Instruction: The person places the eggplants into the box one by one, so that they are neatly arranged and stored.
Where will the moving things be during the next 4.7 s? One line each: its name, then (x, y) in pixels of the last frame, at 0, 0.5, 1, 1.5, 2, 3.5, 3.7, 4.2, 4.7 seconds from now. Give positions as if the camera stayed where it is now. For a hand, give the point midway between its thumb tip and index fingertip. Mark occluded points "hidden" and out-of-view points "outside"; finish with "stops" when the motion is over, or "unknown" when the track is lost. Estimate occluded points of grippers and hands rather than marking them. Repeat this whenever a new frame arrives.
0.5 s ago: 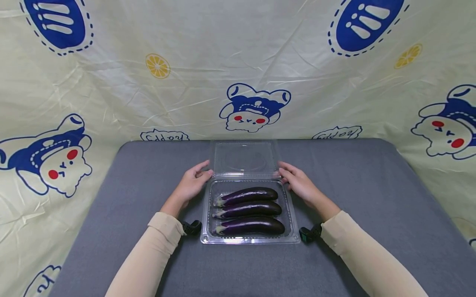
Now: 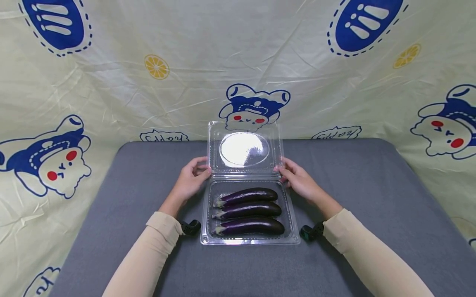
clear plastic clamshell box: (248, 181) (248, 179) (249, 178) (249, 181) (250, 186) (251, 204) (251, 205) stops
left hand: (219, 164) (219, 163) (218, 155) (216, 144) (213, 139) (215, 180) stops
right hand: (286, 161) (288, 156) (292, 152) (297, 140) (304, 135) (303, 178) (299, 180) (295, 181) (294, 182)

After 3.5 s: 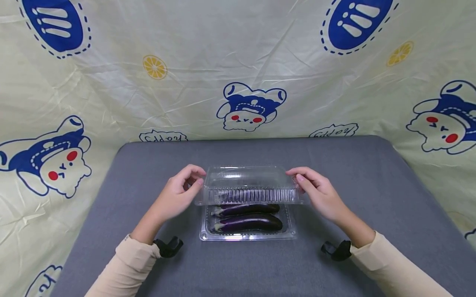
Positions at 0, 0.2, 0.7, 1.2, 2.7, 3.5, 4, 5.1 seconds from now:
left hand: (213, 178) (214, 179) (216, 180) (216, 181) (213, 216) stops
right hand: (300, 175) (296, 177) (292, 178) (291, 180) (299, 207) stops

